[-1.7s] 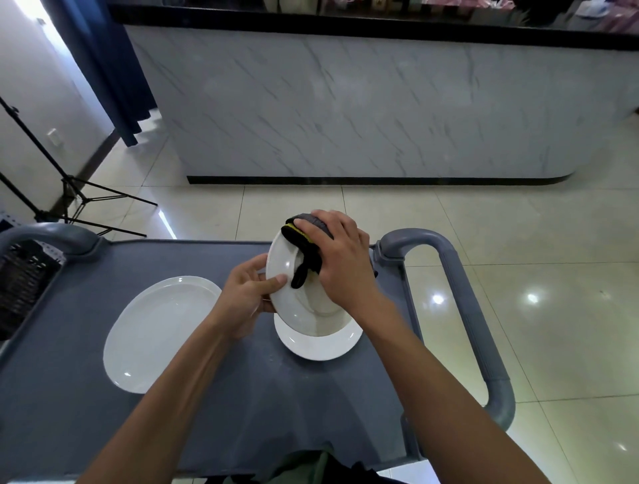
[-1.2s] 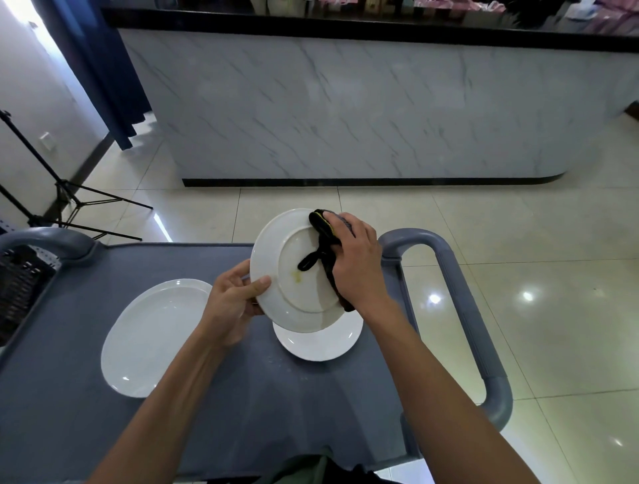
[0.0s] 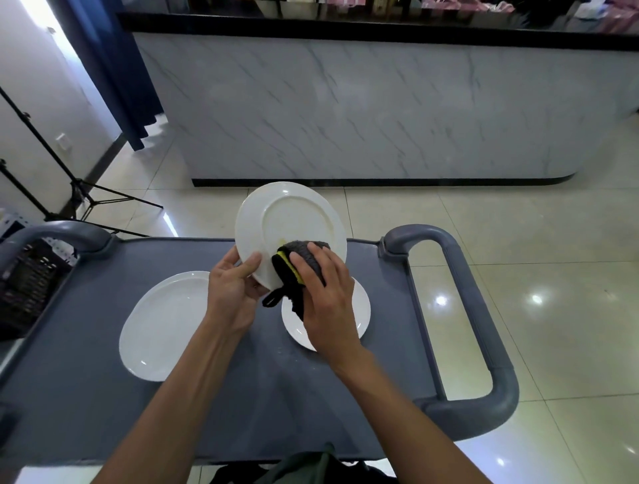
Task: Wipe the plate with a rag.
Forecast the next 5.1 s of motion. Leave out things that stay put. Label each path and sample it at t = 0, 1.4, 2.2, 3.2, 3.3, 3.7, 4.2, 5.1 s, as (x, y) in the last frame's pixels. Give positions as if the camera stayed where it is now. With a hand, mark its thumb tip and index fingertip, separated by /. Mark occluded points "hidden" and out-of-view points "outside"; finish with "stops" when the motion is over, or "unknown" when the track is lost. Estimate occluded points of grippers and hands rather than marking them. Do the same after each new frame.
dark gray rag with yellow trim: (295, 267) (293, 248) (347, 280) (387, 301) (390, 302) (385, 304) (373, 313) (293, 294)
white plate with yellow mark underneath: (291, 236) (303, 293) (307, 279) (325, 285) (326, 287) (325, 301) (321, 307) (331, 308)
left hand: (260, 256)/(262, 239) (273, 280)/(281, 263) (282, 278)/(285, 261) (303, 318)/(329, 302) (303, 325)/(330, 307) (313, 341)/(329, 333) (317, 347)/(332, 333) (246, 311)/(253, 299)
right hand: (304, 283)/(298, 252) (307, 266)/(282, 234) (363, 282)/(348, 252) (402, 305)/(397, 274) (403, 306)/(399, 275) (397, 309)/(392, 279) (385, 320)/(379, 290) (310, 300)/(297, 271)

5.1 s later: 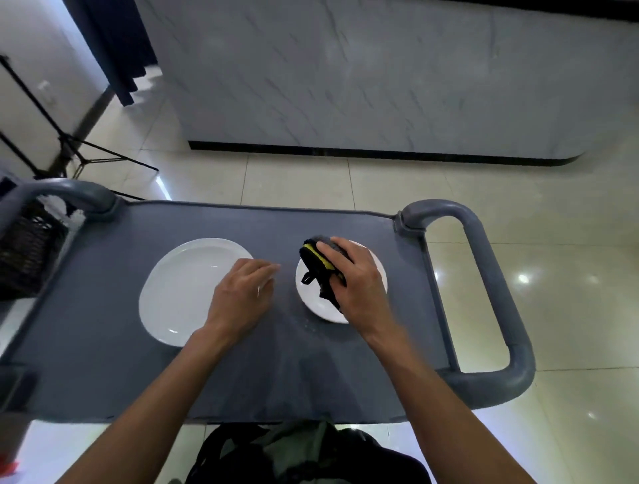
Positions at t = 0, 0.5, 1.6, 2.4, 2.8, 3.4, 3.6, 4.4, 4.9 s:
dark gray rag with yellow trim: (319, 265) (169, 259) (180, 276) (174, 298) (180, 274) (283, 221) (310, 228) (340, 259) (359, 214)
white plate: (196, 290) (196, 290) (199, 289) (193, 290) (207, 291) (263, 264) (285, 257) (329, 231) (350, 253)
left hand: (269, 281)/(277, 269) (146, 290)/(147, 278) (156, 300)/(151, 294) (152, 299)/(162, 278) (164, 299)/(176, 274) (223, 275)/(231, 248) (245, 269)/(252, 246) (290, 245)/(293, 222) (312, 260)/(322, 238)
right hand: (337, 273)/(325, 243) (189, 258)/(166, 227) (188, 295)/(178, 261) (178, 320)/(165, 287) (191, 298)/(171, 267) (293, 242)/(277, 211) (325, 254)/(306, 220) (357, 295)/(337, 255) (374, 237)/(357, 203)

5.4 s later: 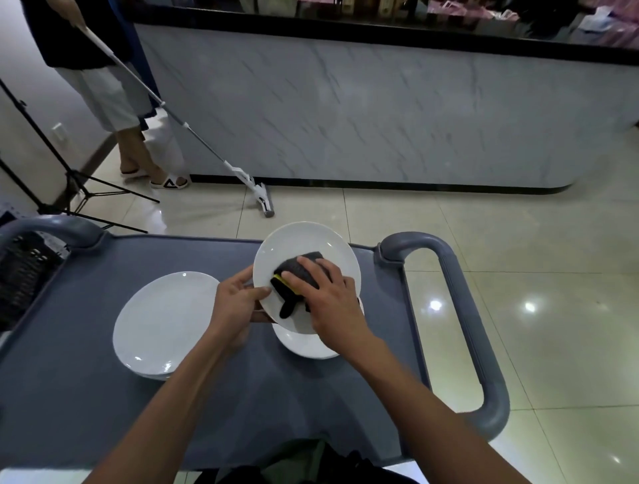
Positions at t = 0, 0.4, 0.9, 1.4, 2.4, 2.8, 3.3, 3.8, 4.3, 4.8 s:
dark gray rag with yellow trim: (296, 278) (304, 292) (282, 257) (321, 238) (315, 264) (334, 250) (336, 253) (338, 258) (337, 267) (336, 275)
white plate: (307, 276) (305, 269) (318, 285) (289, 262) (289, 257) (302, 277) (298, 276) (292, 275) (284, 274) (290, 279)
left hand: (270, 289)/(277, 264) (270, 285)/(274, 258) (277, 294)/(285, 273) (256, 285)/(254, 255) (252, 281)/(253, 251) (265, 298)/(271, 265) (257, 291)/(265, 258) (251, 284)/(260, 252) (244, 271)/(252, 245) (252, 275)/(260, 261)
right hand: (310, 302)/(286, 273) (328, 320)/(296, 286) (297, 277)/(273, 249) (334, 262)/(316, 227) (330, 287)/(312, 252) (345, 262)/(337, 227) (338, 254)/(337, 214) (335, 263)/(340, 216) (329, 264)/(329, 229) (336, 268)/(332, 243)

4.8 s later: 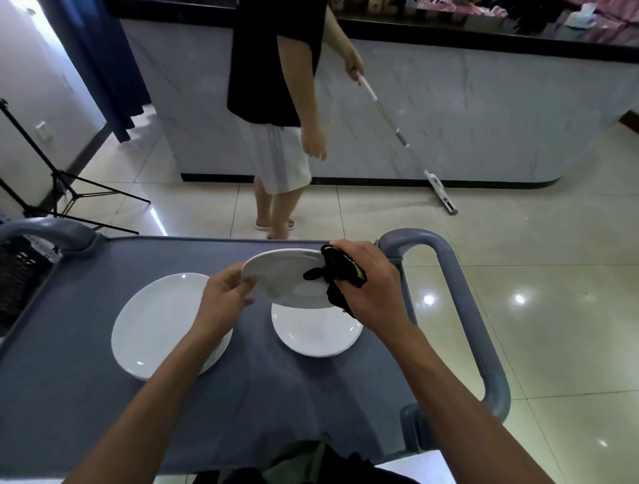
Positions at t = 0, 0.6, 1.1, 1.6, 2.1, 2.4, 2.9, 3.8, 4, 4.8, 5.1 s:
dark gray rag with yellow trim: (339, 273) (339, 294) (350, 318) (338, 298) (308, 290) (302, 297) (316, 279) (282, 263) (283, 267) (159, 285) (150, 297)
white plate: (293, 278) (301, 286) (311, 294) (295, 287) (298, 296) (301, 300) (310, 314) (248, 290) (232, 286) (187, 248) (168, 252)
left hand: (253, 275)/(261, 261) (271, 273)/(284, 295) (276, 292)/(284, 288) (273, 293)/(271, 277) (273, 298)/(274, 282) (270, 298)/(272, 283) (287, 305)/(292, 286) (212, 287)/(218, 265) (190, 285)/(202, 263) (147, 260)/(154, 242) (119, 266)/(129, 245)
right hand: (339, 267)/(335, 242) (338, 289)/(333, 269) (354, 311)/(342, 297) (342, 298)/(333, 263) (314, 290)/(312, 254) (303, 312)/(302, 278) (324, 293)/(317, 262) (293, 247)/(284, 219) (291, 247)/(285, 221) (164, 300)/(161, 263) (161, 306)/(157, 267)

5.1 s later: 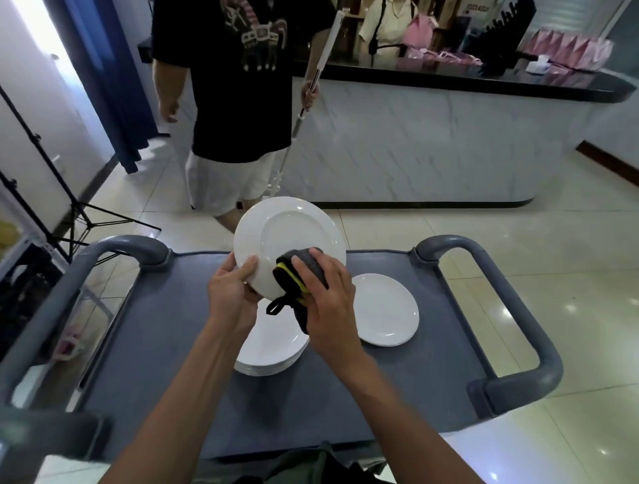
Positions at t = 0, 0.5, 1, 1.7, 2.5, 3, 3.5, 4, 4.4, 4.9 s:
dark gray rag with yellow trim: (296, 280) (304, 257) (286, 273) (324, 256) (414, 280) (441, 286) (446, 297) (444, 308) (438, 310) (388, 296)
white plate: (290, 250) (288, 263) (293, 277) (303, 276) (357, 266) (388, 284) (377, 306) stops
left hand: (257, 260)/(256, 246) (261, 265)/(260, 247) (264, 273)/(269, 255) (281, 271)/(283, 251) (356, 264)/(359, 249) (380, 300)/(393, 291) (375, 348)/(395, 332) (377, 352)/(391, 339) (388, 348)/(390, 342) (339, 316)/(340, 314)
right hand: (304, 287)/(300, 257) (316, 254)/(305, 229) (293, 288)/(278, 259) (331, 254)/(315, 225) (421, 280)/(411, 257) (453, 284)/(440, 265) (458, 296)/(445, 275) (455, 307)/(443, 287) (448, 309)/(436, 289) (400, 290)/(382, 273)

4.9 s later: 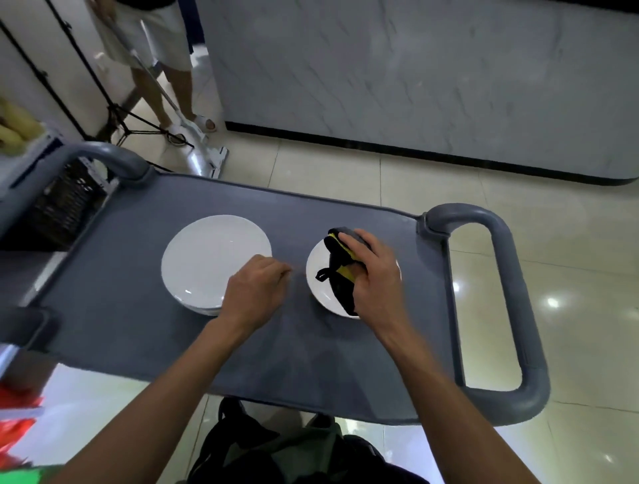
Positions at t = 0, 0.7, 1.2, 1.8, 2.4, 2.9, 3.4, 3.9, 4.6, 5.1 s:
dark gray rag with yellow trim: (341, 266) (190, 246) (195, 253) (196, 256) (179, 261) (193, 225) (244, 195) (220, 227) (259, 216) (217, 177)
white plate: (216, 261) (216, 261) (216, 261) (216, 262) (213, 263) (223, 254) (231, 233) (230, 206) (222, 212) (232, 229)
left hand: (286, 275)/(288, 272) (176, 273)/(165, 268) (175, 272)/(164, 267) (173, 269)/(165, 265) (173, 276)/(186, 256) (177, 272)/(189, 250) (187, 254)/(193, 227) (189, 232)/(195, 207) (182, 237)/(187, 211) (184, 244)/(195, 219)
right hand: (358, 262)/(343, 237) (201, 239)/(185, 213) (203, 270)/(192, 240) (212, 278)/(195, 240) (201, 280)/(175, 251) (205, 245)/(186, 211) (258, 217)/(239, 181) (231, 250)/(220, 208) (269, 245)/(255, 198) (228, 202)/(212, 162)

